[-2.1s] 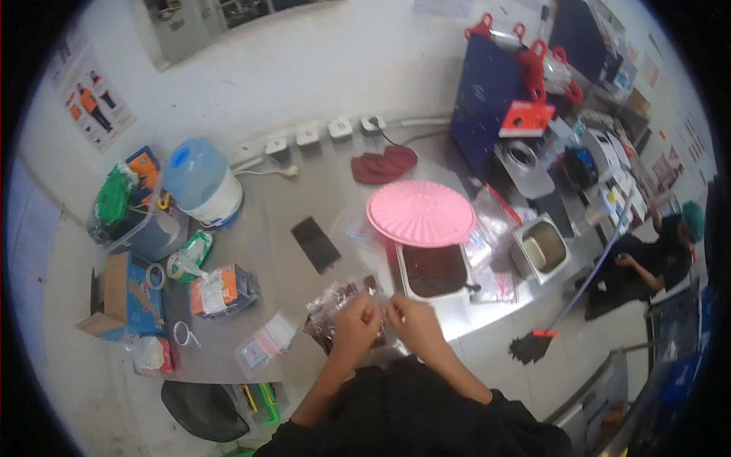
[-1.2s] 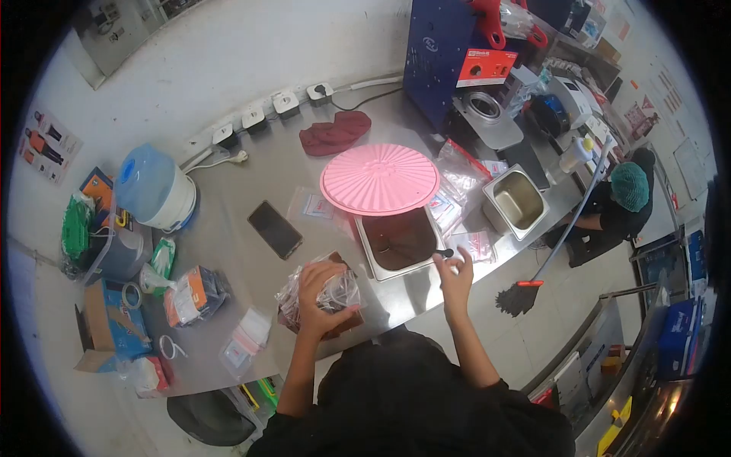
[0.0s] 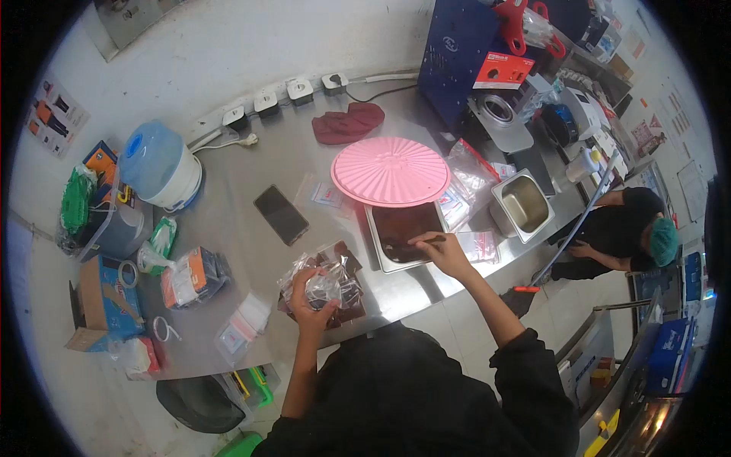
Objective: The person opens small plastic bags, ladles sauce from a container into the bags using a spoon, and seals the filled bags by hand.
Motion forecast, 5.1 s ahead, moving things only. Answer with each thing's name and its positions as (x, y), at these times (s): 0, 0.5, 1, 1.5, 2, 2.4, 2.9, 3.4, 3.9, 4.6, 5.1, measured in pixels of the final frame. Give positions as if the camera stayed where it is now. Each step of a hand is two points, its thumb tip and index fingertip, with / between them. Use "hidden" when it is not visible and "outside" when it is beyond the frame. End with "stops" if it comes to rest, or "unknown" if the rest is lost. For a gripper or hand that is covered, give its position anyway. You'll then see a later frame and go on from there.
black long-handled ladle: (412, 243) (430, 250) (450, 257) (481, 230) (481, 243) (492, 217) (449, 238) (414, 255) stops
small clear zip bag: (321, 289) (329, 284) (375, 251) (416, 229) (427, 216) (424, 217) (416, 233) (388, 277) (329, 314) (336, 307) (330, 313)
small clear zip bag: hidden hidden hidden hidden hidden hidden hidden hidden hidden (248, 312) (276, 296)
left hand: (340, 298)/(316, 271) (346, 296)/(324, 264) (390, 265)/(373, 233) (425, 244)/(410, 210) (433, 232)/(421, 197) (435, 234)/(421, 195) (428, 256)/(403, 205) (364, 262)/(364, 258) (324, 308)/(321, 302) (258, 310)/(252, 305) (270, 290)/(274, 275)
right hand: (417, 248)/(412, 244) (455, 246)/(444, 247) (475, 263)/(464, 260) (517, 239)/(501, 234) (506, 273)/(495, 263) (530, 237)/(516, 226) (423, 255)/(436, 232) (406, 279)/(404, 275) (334, 314)/(335, 307) (350, 301)/(359, 294) (327, 291)/(324, 279)

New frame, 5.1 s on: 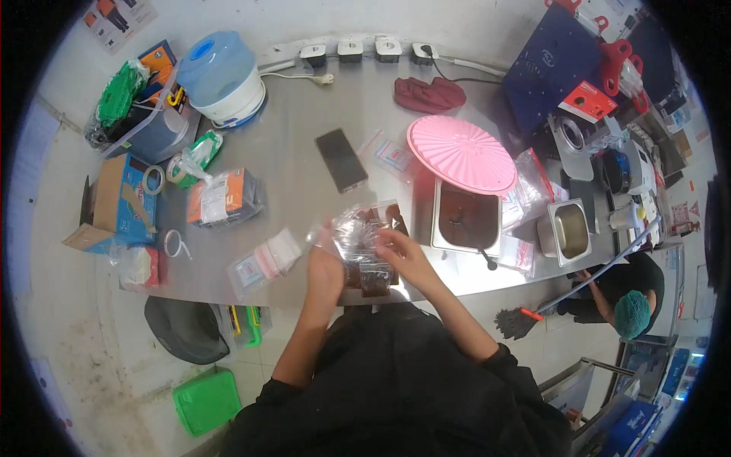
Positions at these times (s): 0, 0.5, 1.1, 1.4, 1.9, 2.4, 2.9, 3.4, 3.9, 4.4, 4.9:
black long-handled ladle: (472, 240) (472, 240) (472, 240) (472, 240) (472, 240) (472, 240) (472, 240) (483, 234) (479, 222) (484, 236) (503, 238)
small clear zip bag: (327, 238) (373, 231) (408, 253) (414, 262) (425, 263) (400, 251) (387, 247) (390, 239) (405, 244) (397, 239) (427, 222)
left hand: (322, 230)/(329, 216) (342, 224)/(354, 214) (405, 243)/(396, 249) (415, 243)/(410, 253) (424, 278)/(432, 253) (416, 267)/(413, 228) (399, 272)/(400, 223) (403, 259)/(380, 214) (418, 267)/(404, 224) (411, 260)/(392, 213) (434, 242)/(425, 203)
right hand: (381, 248)/(381, 236) (396, 240)/(393, 239) (405, 248)/(402, 253) (413, 246)/(413, 251) (434, 252)/(445, 247) (403, 406)/(394, 389) (489, 387)/(468, 392) (489, 240)/(503, 238) (480, 223)/(478, 218) (506, 234)/(493, 237) (533, 254)/(518, 248)

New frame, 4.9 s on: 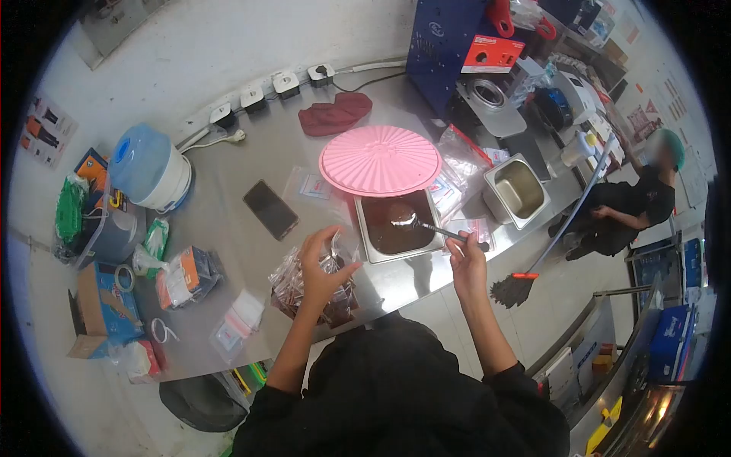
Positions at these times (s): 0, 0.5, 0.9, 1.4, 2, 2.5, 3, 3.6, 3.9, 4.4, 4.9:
black long-handled ladle: (437, 230) (453, 228) (468, 208) (447, 235) (430, 240) (414, 246) (393, 252) stops
small clear zip bag: (343, 249) (376, 224) (403, 210) (403, 207) (387, 208) (392, 253) (342, 279) (317, 312) (314, 313) (310, 314) hidden
small clear zip bag: hidden hidden hidden hidden hidden hidden hidden hidden (243, 306) (239, 306) (289, 277)
left hand: (360, 263)/(337, 231) (385, 236)/(370, 204) (415, 223)/(397, 190) (416, 216)/(396, 182) (402, 224)/(378, 183) (373, 241)/(361, 214) (334, 273)/(334, 268) (270, 308)/(269, 304) (248, 306)/(242, 303) (246, 298)/(243, 298) (268, 281)/(280, 264)
right hand: (474, 234)/(457, 234) (492, 240)/(476, 238) (518, 219)/(498, 217) (460, 277)/(461, 258) (451, 235)/(443, 234) (403, 238)/(407, 234) (345, 280)/(353, 274) (320, 306)/(333, 302) (325, 299)/(333, 296) (317, 293)/(317, 288) (310, 275)/(308, 272)

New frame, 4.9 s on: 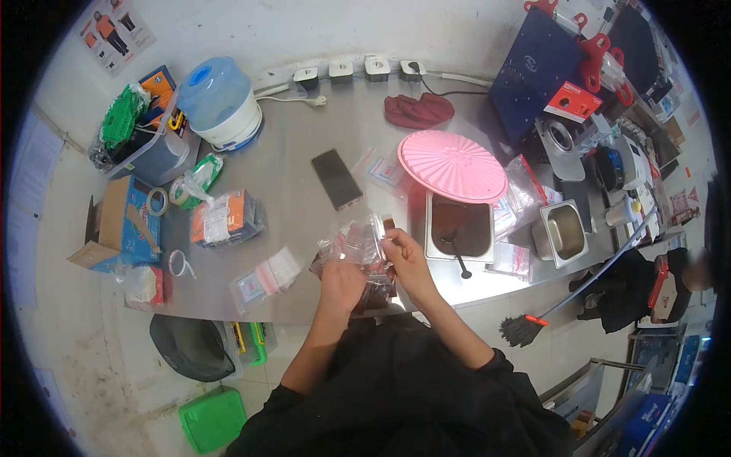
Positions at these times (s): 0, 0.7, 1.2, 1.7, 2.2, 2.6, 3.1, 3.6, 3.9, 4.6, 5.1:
black long-handled ladle: (458, 254) (458, 254) (458, 254) (458, 254) (458, 254) (472, 227) (473, 241) (485, 248) (495, 252) (538, 231) (526, 244)
small clear zip bag: (358, 243) (392, 265) (402, 266) (430, 267) (391, 254) (379, 249) (375, 249) (395, 239) (431, 229) (474, 212) (481, 207)
left hand: (334, 242)/(352, 228) (392, 254)/(388, 258) (403, 254)/(396, 264) (435, 288)/(440, 250) (404, 275)/(398, 240) (390, 268)/(380, 232) (391, 266)/(372, 228) (408, 253)/(393, 217) (438, 245)/(431, 208) (486, 226)/(476, 190) (491, 222)/(482, 185)
right hand: (380, 247)/(377, 244) (397, 261)/(396, 264) (411, 260)/(409, 266) (436, 263)/(453, 253) (465, 277)/(485, 269) (478, 223)/(477, 221) (487, 238)/(478, 242) (515, 260)/(502, 256) (520, 272)/(509, 265) (566, 254)/(552, 245) (522, 280)/(529, 269)

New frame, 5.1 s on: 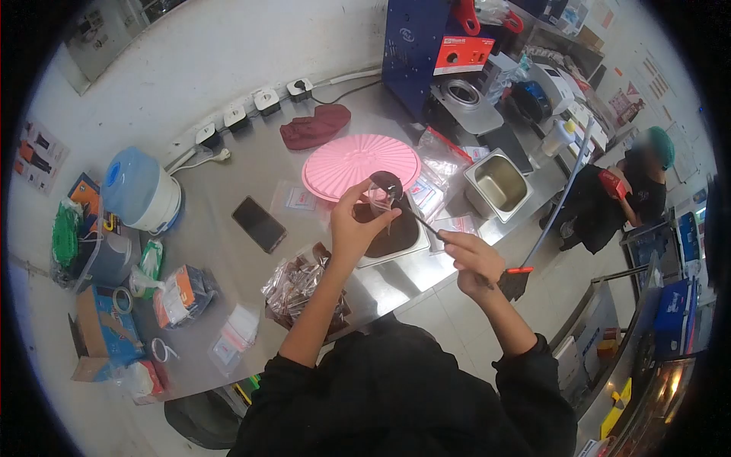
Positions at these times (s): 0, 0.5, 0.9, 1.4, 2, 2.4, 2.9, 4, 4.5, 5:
black long-handled ladle: (429, 227) (419, 231) (401, 236) (379, 243) stops
small clear zip bag: (380, 205) (369, 209) (380, 226) (339, 266) (331, 329) (309, 325) (304, 307) hidden hidden hidden
small clear zip bag: hidden hidden hidden hidden hidden (234, 323) (234, 323) (282, 276) (319, 285) (334, 283)
left hand: (395, 215)/(374, 183) (382, 226)/(358, 188) (396, 248)/(364, 202) (316, 256)/(319, 253) (312, 326)/(314, 323) (262, 328)/(254, 322) (248, 320)/(239, 316) (260, 283)/(263, 280) (317, 280)/(317, 286) (314, 274)/(307, 272)
right hand: (441, 265)/(443, 251) (439, 228)/(430, 229) (384, 231)/(388, 213) (351, 266)/(356, 269) (340, 322)/(348, 318) (321, 342)/(303, 320) (305, 316)/(284, 300) (305, 278)/(310, 279) (319, 283)/(326, 288) (357, 265)/(365, 262)

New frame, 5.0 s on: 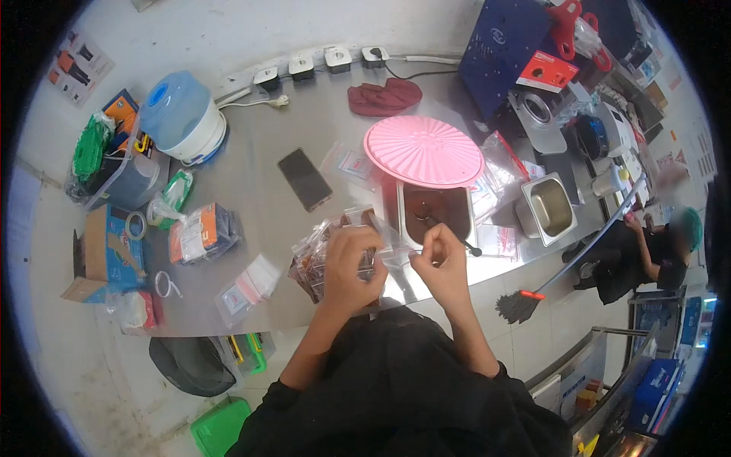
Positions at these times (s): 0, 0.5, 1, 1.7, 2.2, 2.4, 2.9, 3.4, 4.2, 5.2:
black long-handled ladle: (449, 234) (449, 234) (445, 212) (451, 231) (470, 231) (468, 244) (503, 218) (492, 237) hidden (446, 230)
small clear zip bag: (395, 263) (405, 270) (372, 256) (361, 250) (391, 232) (407, 222) (442, 206) (453, 201) (430, 205) (356, 287)
left hand: (372, 247)/(368, 244) (413, 288)/(414, 252) (389, 274)/(377, 231) (377, 269)/(361, 230) (401, 251)/(386, 211) (413, 242)/(402, 202) (450, 222)/(437, 182) (461, 217)/(445, 178) (441, 226)/(420, 174) (349, 281)/(348, 276)
right hand: (418, 249)/(427, 248) (421, 269)/(435, 261) (449, 208)/(454, 208) (463, 228)/(457, 233) (503, 245)/(489, 240) (498, 259)/(486, 253) (542, 242)/(529, 233) (504, 272)/(510, 258) (467, 234)/(474, 223) (362, 291)/(367, 284)

